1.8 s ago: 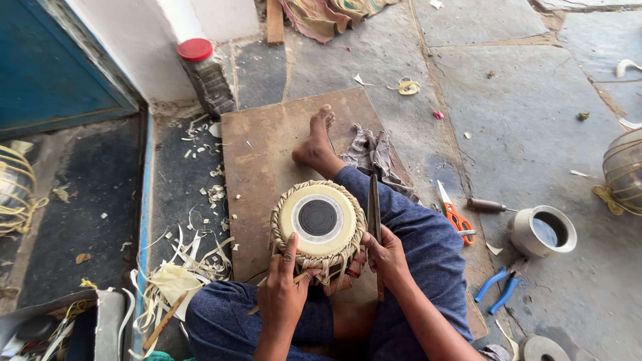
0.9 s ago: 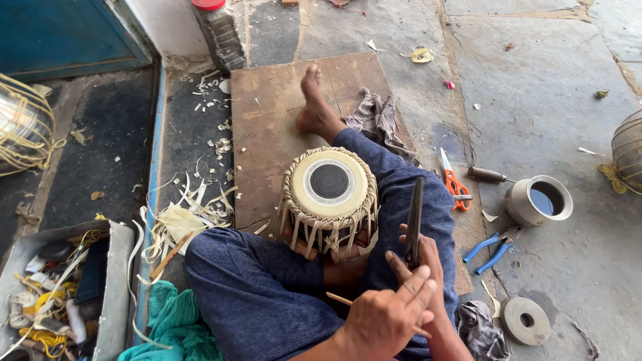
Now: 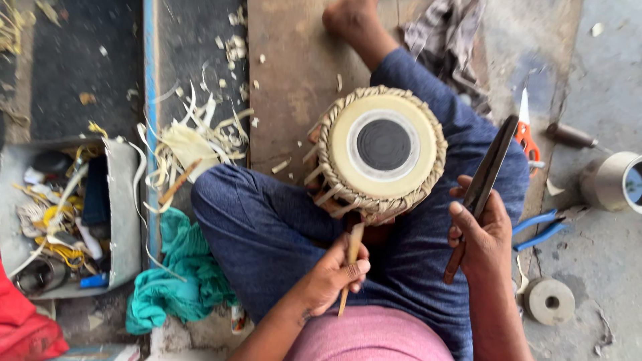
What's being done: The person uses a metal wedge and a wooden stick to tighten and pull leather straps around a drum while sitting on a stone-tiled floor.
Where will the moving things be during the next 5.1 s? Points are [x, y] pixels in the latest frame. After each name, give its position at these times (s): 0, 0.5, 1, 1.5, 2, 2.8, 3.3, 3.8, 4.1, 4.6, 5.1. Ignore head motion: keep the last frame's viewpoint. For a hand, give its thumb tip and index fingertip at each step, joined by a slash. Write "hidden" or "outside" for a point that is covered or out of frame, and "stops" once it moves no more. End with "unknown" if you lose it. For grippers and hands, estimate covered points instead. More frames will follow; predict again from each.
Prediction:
small tabla drum with leather straps: [379, 153] [379, 153] [379, 153] [379, 153] [379, 153] [379, 153] [388, 151] [395, 155] [407, 152] [398, 149] [407, 137]
long metal blade with wooden handle: [483, 191] [487, 197] [473, 193] [500, 206] [502, 187] [504, 154] [472, 141] [464, 153] [471, 171] [545, 181] [533, 148]
thin pointed wooden stick: [350, 266] [369, 269] [335, 238] [187, 181] [197, 245] stops
flat wooden stick with red mark: [180, 182] [180, 182] [180, 182] [183, 180] [185, 179] [147, 166] [381, 121] [401, 110] [392, 115] [385, 123] [410, 98]
left hand: [369, 264]/[366, 256] [374, 279]/[382, 275] [330, 242]/[326, 241] [192, 183]/[186, 169] [210, 189]/[205, 193] [166, 175]/[158, 180] [358, 165]/[376, 139] [378, 146]/[391, 119] [394, 126]/[400, 114] [395, 142]/[401, 116] [409, 148]/[412, 122]
right hand: [455, 208]/[465, 182] [460, 213]/[466, 188] [448, 205]/[454, 181] [478, 211]/[482, 188] [522, 167]/[531, 152] [473, 168]/[482, 149] [441, 159]/[451, 135] [435, 168]/[444, 150] [448, 183]/[455, 162] [570, 189]/[546, 169] [538, 166]/[520, 147]

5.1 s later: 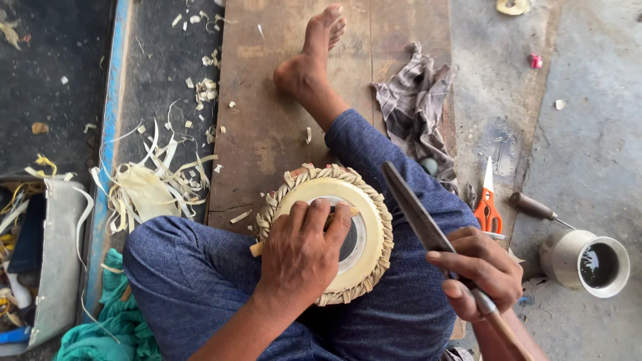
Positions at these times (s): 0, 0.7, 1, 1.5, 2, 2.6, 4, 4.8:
long metal blade with wooden handle: [446, 259] [412, 244] [414, 245] [415, 250] [415, 250] [415, 259] [419, 257] [414, 271]
right hand: [445, 283]/[438, 251] [403, 252]/[414, 233] [403, 254]/[413, 235] [406, 254]/[414, 240] [407, 253]/[415, 242] [409, 262]/[419, 251] [409, 262]/[422, 246] [408, 275]/[418, 263]

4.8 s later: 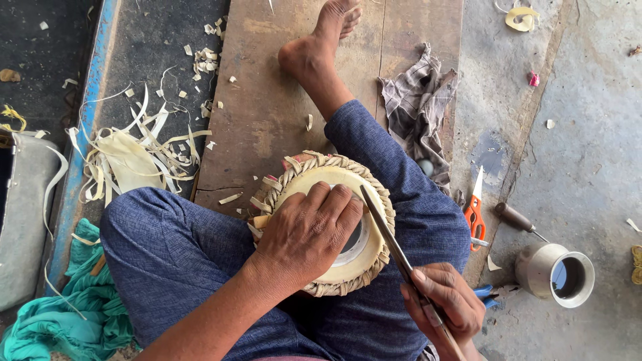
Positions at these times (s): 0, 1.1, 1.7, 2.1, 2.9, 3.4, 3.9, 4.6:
small tabla drum with leather straps: [324, 224] [329, 227] [330, 229] [324, 229] [330, 225] [338, 231] [333, 226] [334, 227]
long metal blade with wooden handle: [410, 276] [406, 300] [404, 306] [453, 316] [412, 200] [435, 279] [419, 269] [423, 288]
left hand: [348, 222]/[352, 201] [351, 223]/[357, 205] [350, 227]/[360, 210] [366, 223]/[368, 202] [357, 299]/[338, 293] [347, 228]/[340, 206] [356, 215]/[351, 203] [350, 220]/[353, 205]
right hand: [403, 279]/[416, 269] [397, 299]/[416, 293] [394, 311]/[413, 303] [442, 321]/[462, 311] [420, 209]/[415, 196] [421, 280]/[441, 264] [404, 273]/[422, 259] [413, 286]/[429, 276]

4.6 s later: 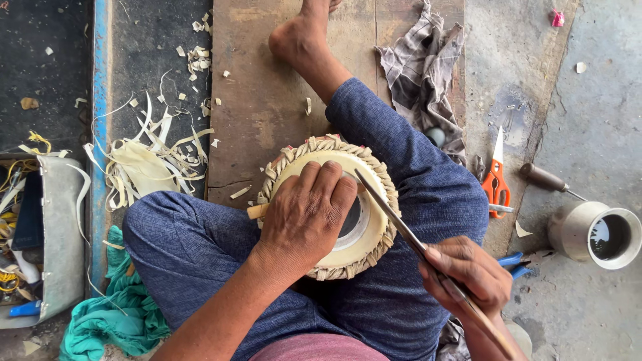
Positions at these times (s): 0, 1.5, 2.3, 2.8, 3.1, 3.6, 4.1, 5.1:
long metal blade with wooden handle: [429, 261] [417, 280] [412, 278] [436, 282] [458, 283] [465, 294] [457, 288] [427, 181]
flat wooden stick with red mark: [301, 200] [311, 190] [311, 185] [322, 175] [310, 167] [320, 171] [321, 174] [303, 191]
left hand: [346, 198]/[346, 183] [352, 201]/[359, 182] [353, 198]/[361, 180] [367, 189]/[366, 166] [363, 177]/[360, 161] [364, 169]/[366, 164] [353, 216]/[366, 203] [301, 196]/[280, 163]
right hand: [419, 259]/[433, 247] [409, 284]/[425, 272] [405, 276]/[419, 270] [424, 283]/[444, 276] [446, 285]/[464, 274] [454, 291]/[468, 279] [449, 284]/[463, 272] [427, 188]/[429, 174]

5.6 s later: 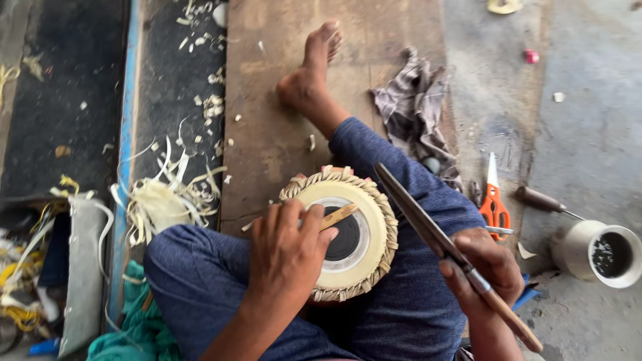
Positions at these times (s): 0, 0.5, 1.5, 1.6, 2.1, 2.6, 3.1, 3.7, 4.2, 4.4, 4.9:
small tabla drum with leather straps: [331, 234] [328, 233] [326, 234] [327, 236] [328, 233] [327, 233] [329, 233] [331, 235] [327, 226] [345, 219] [334, 228]
long metal blade with wooden handle: [454, 257] [428, 254] [424, 265] [425, 265] [427, 274] [424, 273] [423, 280] [417, 299] [465, 288] [439, 288] [405, 261]
flat wooden stick with red mark: [316, 227] [305, 234] [300, 227] [300, 228] [302, 223] [302, 221] [306, 220] [309, 217] [301, 203] [320, 206] [308, 218]
left hand: [335, 237]/[322, 209] [346, 223]/[336, 208] [334, 220]/[333, 209] [333, 222]/[334, 207] [339, 218]/[336, 206] [340, 220]/[338, 208] [346, 220]/[344, 204] [353, 223]/[347, 205] [347, 222]/[348, 214] [362, 217]/[367, 208] [418, 247]/[412, 234]
right hand: [443, 264]/[463, 241] [412, 261]/[425, 243] [414, 269]/[425, 257] [415, 266]/[424, 255] [416, 275]/[426, 263] [416, 279]/[425, 266] [414, 281]/[425, 272] [409, 299]/[422, 288] [451, 284]/[466, 274] [429, 294]/[441, 284] [403, 279]/[408, 266]

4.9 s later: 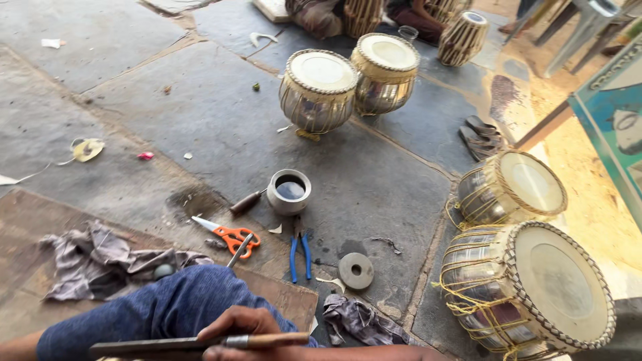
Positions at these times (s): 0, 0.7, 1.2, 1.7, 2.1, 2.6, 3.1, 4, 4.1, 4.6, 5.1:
long metal blade with wooden handle: [201, 344] [221, 310] [201, 333] [205, 334] [204, 344] [207, 348] [221, 349] [230, 359] [236, 360] outside outside
left hand: [203, 321]/[184, 324] outside outside outside outside outside outside outside outside outside outside
right hand: [213, 354]/[210, 341] [219, 323]/[212, 301] [205, 346]/[184, 331] [208, 348]/[191, 331] [205, 360]/[188, 344] [211, 357]/[193, 347] [226, 359]/[210, 346] outside/[219, 353] outside/[226, 355] outside/[230, 359] outside

